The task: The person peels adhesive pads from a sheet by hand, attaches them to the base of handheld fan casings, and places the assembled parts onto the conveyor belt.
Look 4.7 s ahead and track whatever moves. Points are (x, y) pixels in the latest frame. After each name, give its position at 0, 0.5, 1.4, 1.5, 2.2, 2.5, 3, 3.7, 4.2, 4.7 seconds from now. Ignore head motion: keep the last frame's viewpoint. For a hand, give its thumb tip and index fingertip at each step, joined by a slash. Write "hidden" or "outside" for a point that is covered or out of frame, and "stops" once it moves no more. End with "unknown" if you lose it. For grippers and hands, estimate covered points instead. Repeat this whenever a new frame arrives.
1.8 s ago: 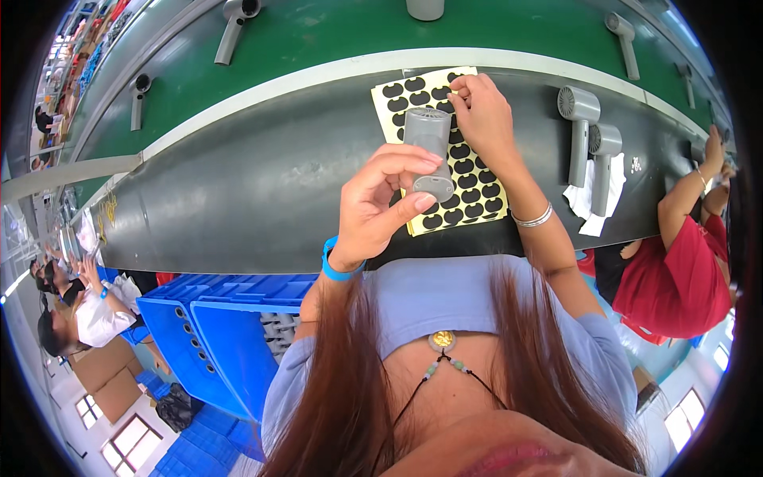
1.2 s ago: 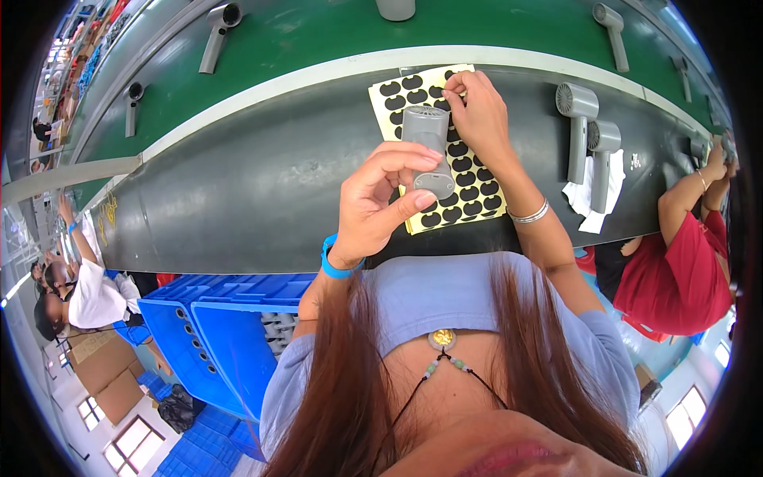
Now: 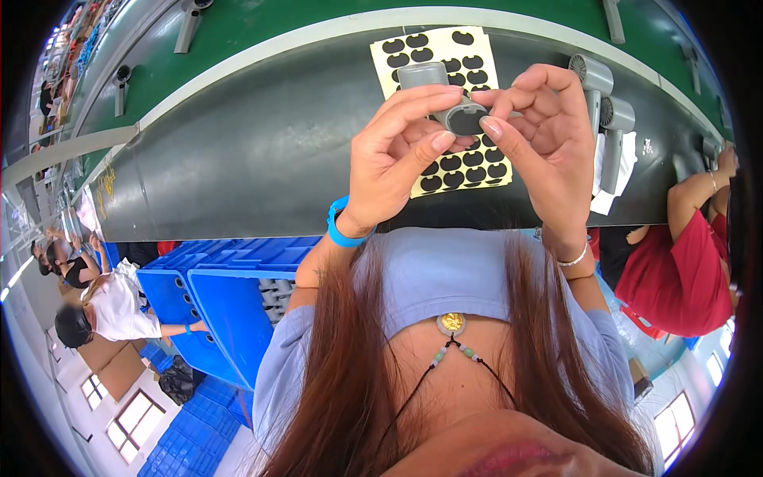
gray handheld fan casing: (434, 91) (433, 88) (432, 83) (432, 82) (441, 71) (444, 67) (446, 60) (456, 33) (470, 36) (474, 35)
black oval adhesive pad: (466, 122) (465, 122) (463, 122) (463, 121) (464, 118) (465, 117) (468, 120) (480, 110) (469, 115) (496, 89)
right hand: (489, 121)/(516, 79) (487, 122)/(516, 81) (485, 122)/(515, 85) (485, 122)/(515, 85) (484, 120)/(510, 81) (485, 119)/(510, 80) (487, 119)/(509, 80) (499, 109)/(523, 70) (466, 116)/(450, 75) (496, 89)/(468, 54)

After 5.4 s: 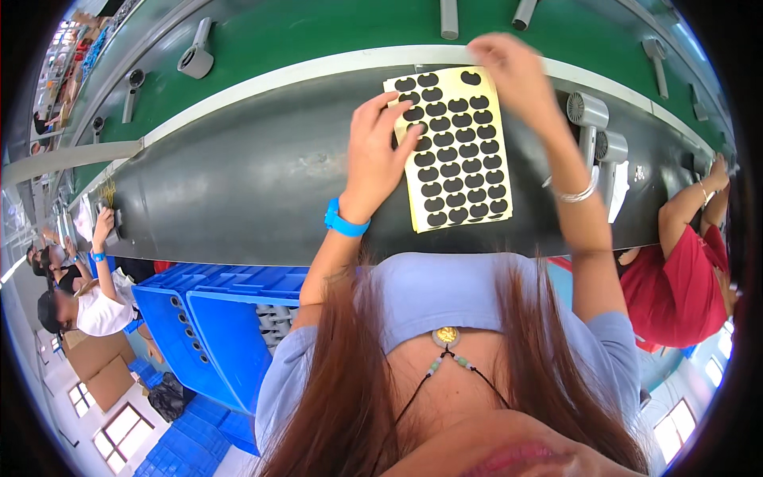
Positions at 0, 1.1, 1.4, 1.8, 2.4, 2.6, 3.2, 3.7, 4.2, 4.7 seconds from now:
gray handheld fan casing: (197, 54) (197, 54) (197, 54) (197, 54) (197, 54) (117, 96) (125, 70) (221, 81) (604, 67) (647, 158)
black oval adhesive pad: hidden (442, 71) (432, 73) (431, 77) (288, 81) (245, 90) (247, 83) hidden hidden hidden
left hand: (416, 129)/(407, 106) (441, 145)/(432, 111) (436, 143)/(427, 109) (439, 139)/(427, 107) (230, 81)/(216, 75) (168, 75)/(143, 86) (148, 88)/(153, 63) (266, 84)/(233, 21) (346, 33)/outside (280, 39)/(251, 26)
right hand: (483, 51)/(478, 39) (435, 77)/(439, 68) (429, 75)/(433, 69) (435, 75)/(434, 68) (304, 76)/(296, 44) (270, 130)/(249, 96) (267, 122)/(255, 85) (366, 44)/outside (596, 104)/(636, 101) (637, 169)/(656, 186)

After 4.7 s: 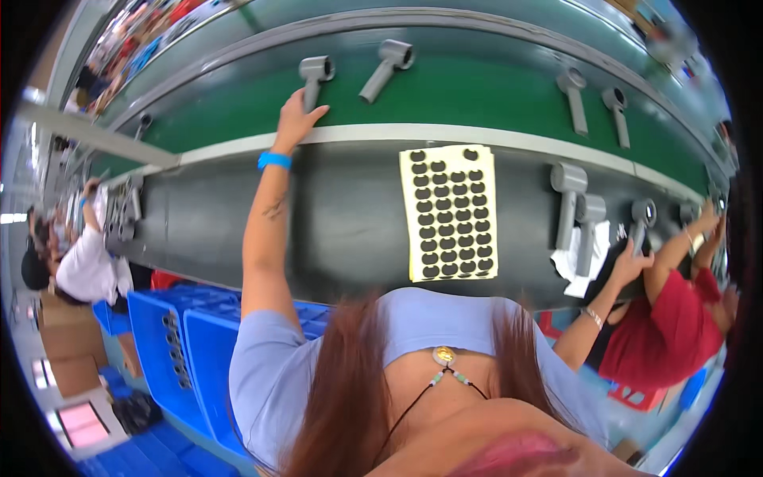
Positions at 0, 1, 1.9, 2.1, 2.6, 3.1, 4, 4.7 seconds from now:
gray handheld fan casing: (314, 81) (314, 81) (262, 109) (237, 139) (274, 157) (291, 224) (509, 72) (414, 177)
left hand: (326, 106)/(303, 89) (303, 121)/(271, 109) (245, 89)/(242, 94) (229, 95)/(230, 95) (188, 93)/(161, 11) unknown
right hand: (632, 237)/(650, 250) (546, 145)/(554, 125) (558, 103)/(579, 87) (521, 99)/(547, 78) (509, 102)/(533, 72) (487, 115)/(506, 78) (453, 111)/(478, 72) (446, 109)/(467, 73)

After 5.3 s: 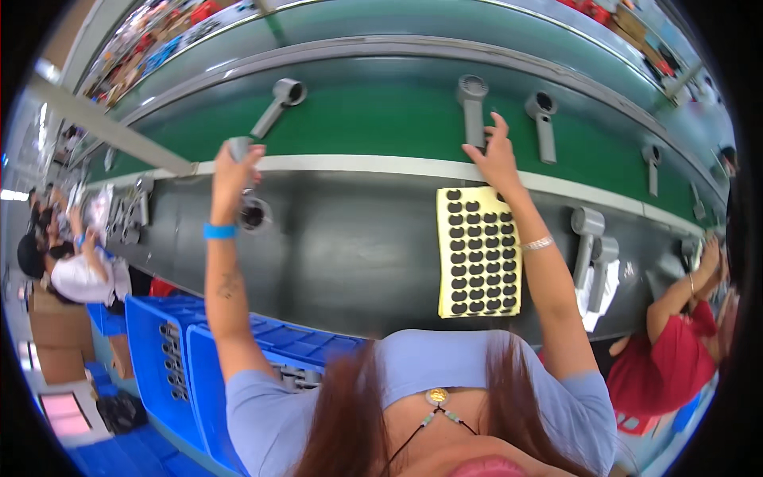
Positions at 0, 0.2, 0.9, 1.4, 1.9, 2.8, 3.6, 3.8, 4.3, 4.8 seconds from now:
gray handheld fan casing: (278, 105) (278, 105) (266, 107) (265, 101) (399, 155) (546, 229) (554, 229) stops
gray handheld fan casing: (247, 185) (239, 151) (243, 151) (241, 149) (328, 221) (424, 219) (418, 127) (427, 142) (420, 248) (334, 274)
gray handheld fan casing: (473, 107) (473, 107) (440, 98) (444, 85) (567, 231) (581, 243) stops
gray handheld fan casing: (544, 123) (544, 123) (544, 123) (544, 123) (544, 123) (544, 123) (544, 123) (454, 112) (483, 194) (621, 235)
left hand: (258, 149)/(250, 142) (254, 131)/(241, 124) (257, 134)/(246, 128) (252, 120)/(248, 122) (349, 186)/(345, 169) (460, 196)/(449, 178) (453, 125)/(426, 120) (474, 140)/(450, 138) (465, 240)/(446, 216) (353, 238)/(345, 216)
right hand: (467, 148)/(494, 114) (460, 155)/(493, 119) (438, 123)/(475, 95) (455, 113)/(477, 93) (553, 258)/(589, 247) (534, 252)/(568, 221) (537, 250)/(574, 227) (542, 233)/(576, 207) (489, 209)/(524, 171) (624, 242)/(654, 242)

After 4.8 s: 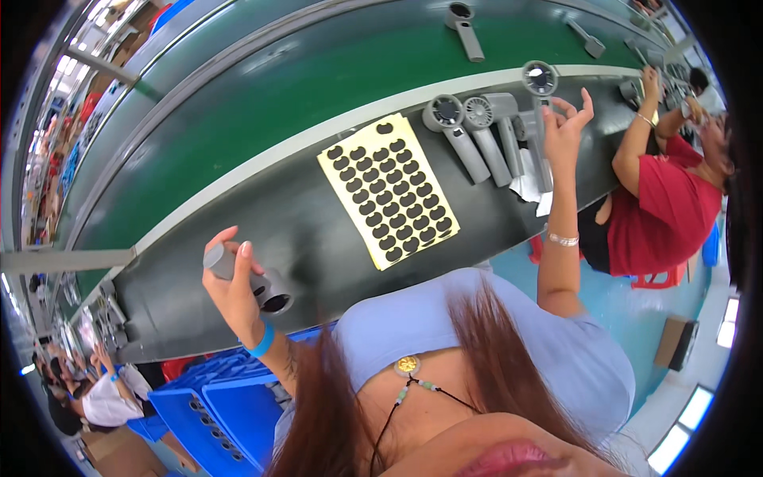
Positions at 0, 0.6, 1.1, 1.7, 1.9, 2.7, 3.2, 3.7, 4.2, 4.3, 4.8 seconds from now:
gray handheld fan casing: (250, 281) (259, 224) (356, 185) (290, 190) (295, 183) (292, 176) (283, 175) (264, 174) stops
gray handheld fan casing: (541, 105) (557, 128) stops
gray handheld fan casing: (464, 30) (464, 30) (464, 30) (464, 30) (464, 30) (392, 36) (373, 37) (359, 15) stops
black oval adhesive pad: hidden hidden (352, 106) (363, 161) (361, 161) (405, 7) (333, 17) (321, 106) (323, 243) (322, 250) (319, 252)
left hand: (248, 242)/(235, 228) (259, 226)/(233, 210) (363, 200)/(356, 168) (297, 205)/(284, 182) (299, 202)/(285, 179) (298, 203)/(285, 177) (291, 202)/(278, 182) (252, 180)/(247, 165) (248, 186)/(244, 171) stops
right hand: (544, 109)/(578, 94) (556, 110)/(578, 95) (354, 207)/(357, 119) (373, 168)/(368, 155) (375, 164)/(372, 154) (393, 51)/(408, 10) (368, 21)/(336, 17) (359, 134)/(336, 111) (338, 244)/(337, 239) (338, 251)/(337, 246) (335, 255)/(334, 250)

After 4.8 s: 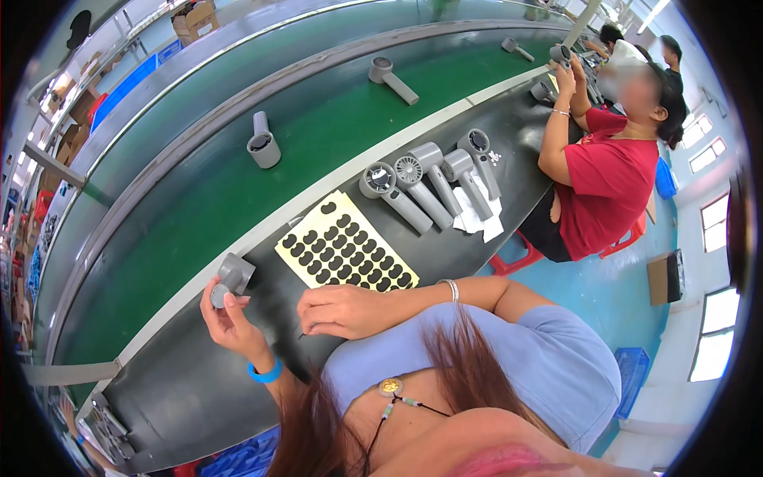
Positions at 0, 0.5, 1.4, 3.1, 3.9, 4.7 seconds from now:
gray handheld fan casing: (230, 280) (229, 282) (228, 283) hidden (336, 241) (344, 253)
gray handheld fan casing: (262, 142) (262, 142) (231, 167) (488, 136) (492, 142) (492, 142)
black oval adhesive pad: (302, 335) (297, 327) (219, 143) hidden (422, 198) (377, 266)
right hand: (316, 334)/(314, 331) (314, 325)/(310, 322) (269, 133)/(222, 144) (495, 149)/(508, 132) (434, 199)/(436, 189) (392, 261)/(389, 228)

